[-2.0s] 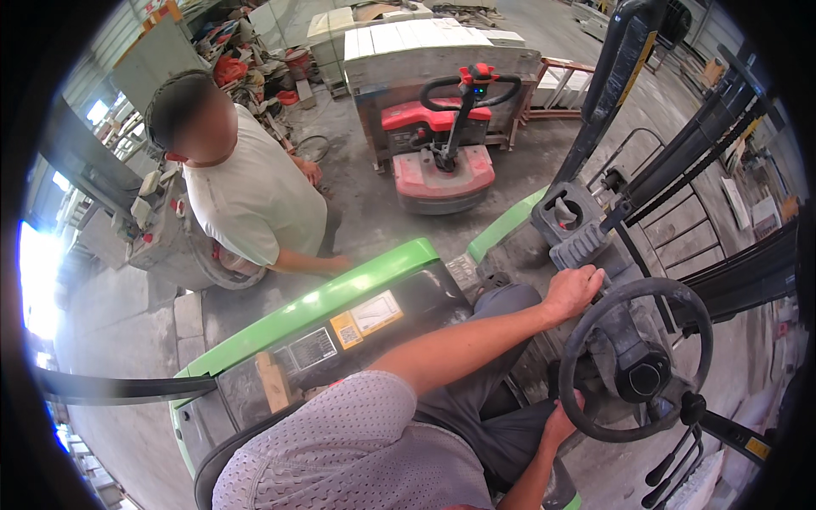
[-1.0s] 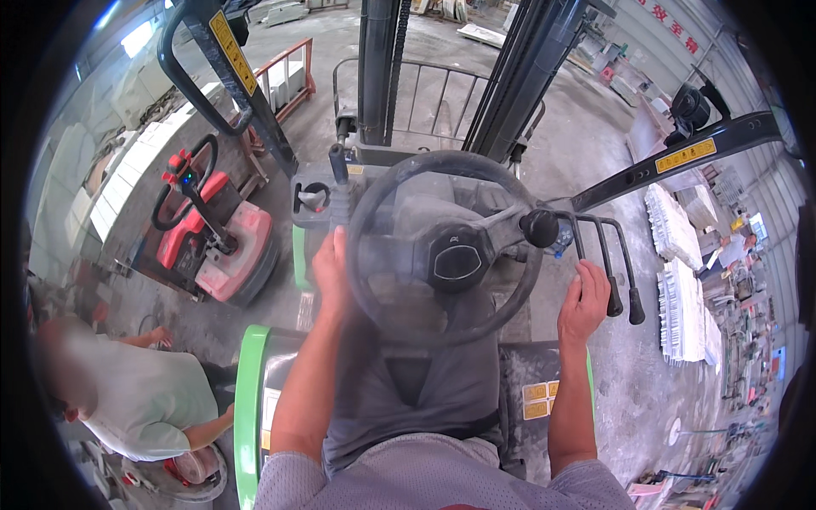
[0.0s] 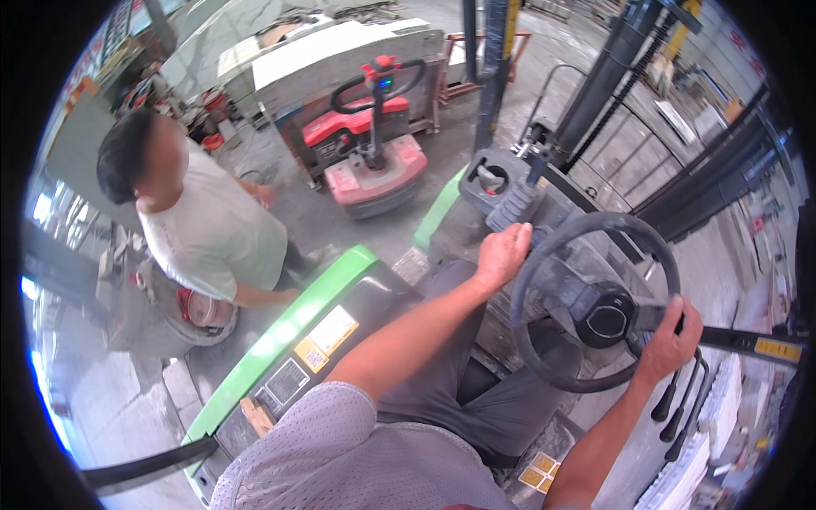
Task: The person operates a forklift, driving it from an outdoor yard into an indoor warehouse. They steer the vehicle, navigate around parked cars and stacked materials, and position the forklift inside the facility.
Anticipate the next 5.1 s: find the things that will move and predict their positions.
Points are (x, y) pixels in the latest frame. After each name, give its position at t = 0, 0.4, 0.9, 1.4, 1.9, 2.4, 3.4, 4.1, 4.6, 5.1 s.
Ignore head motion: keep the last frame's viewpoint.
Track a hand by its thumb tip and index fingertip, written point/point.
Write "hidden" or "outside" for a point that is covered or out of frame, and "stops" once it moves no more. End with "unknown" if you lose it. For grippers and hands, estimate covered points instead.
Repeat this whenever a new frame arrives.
black forklift steering wheel: (597, 305) (596, 340) (568, 347) (515, 360) (407, 450) outside outside hidden hidden hidden
left hand: (526, 226)/(521, 241) (514, 245)/(507, 258) (498, 273)/(498, 280) (445, 290)/(443, 298) (372, 354)/(375, 362) (262, 482)/(273, 478) (184, 488)/(192, 489) outside outside unknown
right hand: (677, 300)/(680, 299) (683, 363)/(685, 361) (640, 369)/(644, 366) (598, 367)/(607, 363) (473, 419)/(479, 418) outside outside unknown

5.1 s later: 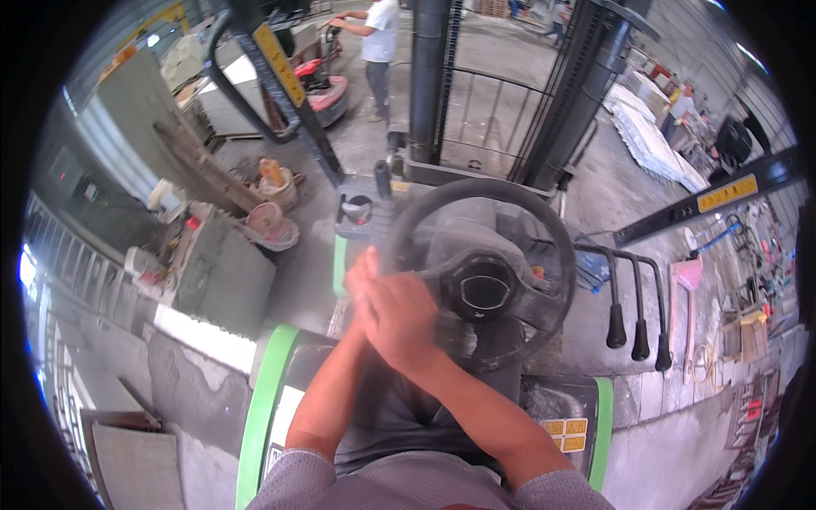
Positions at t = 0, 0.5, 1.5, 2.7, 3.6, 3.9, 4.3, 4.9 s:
black forklift steering wheel: (481, 277) (270, 499) outside outside outside outside outside outside
left hand: (371, 249)/(384, 262) (248, 392)/(265, 395) (235, 478)/(244, 471) (245, 495)/(258, 491) outside outside outside outside
right hand: (364, 293)/(365, 285) (221, 432)/(219, 429) outside outside outside outside outside outside

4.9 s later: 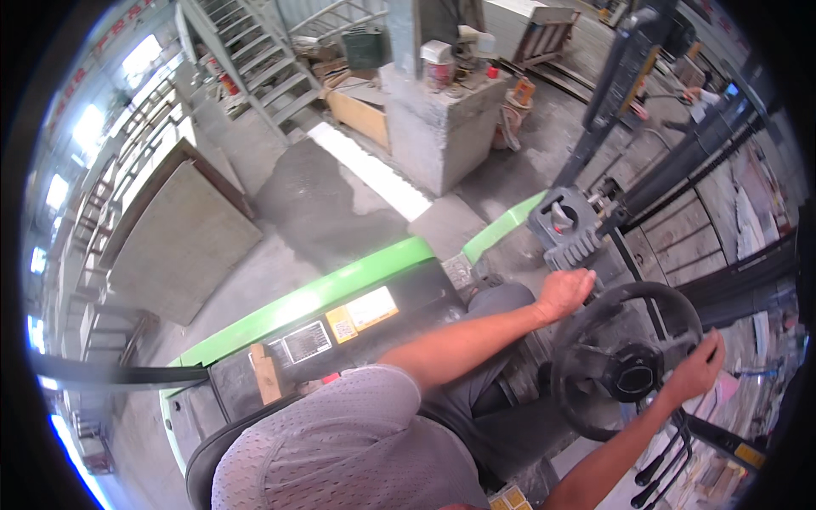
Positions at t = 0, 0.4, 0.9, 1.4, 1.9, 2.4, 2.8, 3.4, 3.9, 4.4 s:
black forklift steering wheel: (627, 363) (590, 377) (543, 411) (570, 429) (563, 406) (514, 493) (509, 478) (512, 458) (521, 457) (626, 406)
left hand: (593, 276)/(582, 287) (557, 285)/(551, 291) (497, 294)/(491, 301) (515, 296)/(512, 306) (511, 282)/(505, 298) (467, 329)/(476, 330) (467, 319)/(468, 322) (439, 383)/(446, 385) (453, 389)/(446, 392) (504, 383)/(502, 382)
right hand: (716, 337)/(717, 335) (654, 426)/(654, 421) (541, 489)/(547, 486) (565, 496)/(571, 496) (627, 461)/(630, 461) (465, 387)/(473, 402) outside (440, 358)/(452, 366) outside (539, 346)/(550, 345)

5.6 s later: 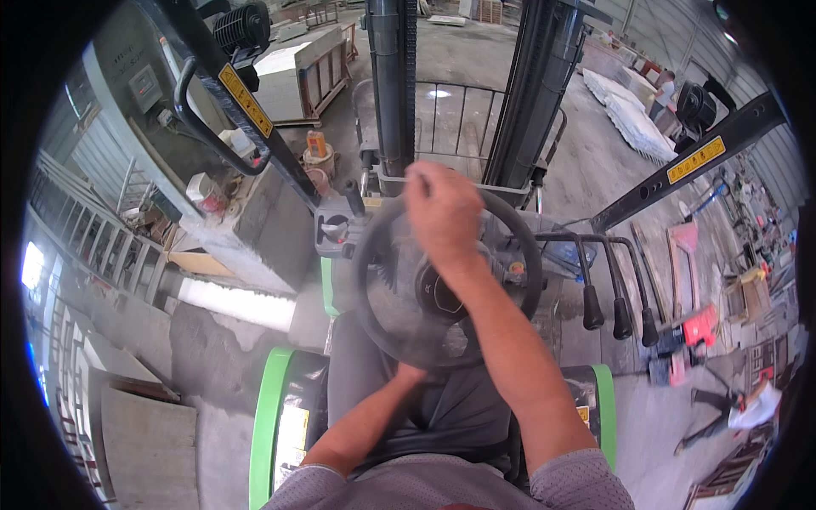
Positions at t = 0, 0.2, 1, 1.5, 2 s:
black forklift steering wheel: (446, 279) (452, 192) (460, 59) (461, 33) (462, 23)
left hand: (435, 349)/(433, 345) (440, 298)/(440, 297) (463, 137)/(461, 142) (465, 91)/(464, 93) (462, 66)/(461, 69)
right hand: (415, 179)/(416, 175) (495, 133)/(496, 131) (477, 34)/(478, 34) (459, 14)/(460, 14) (464, 8)/(465, 8)

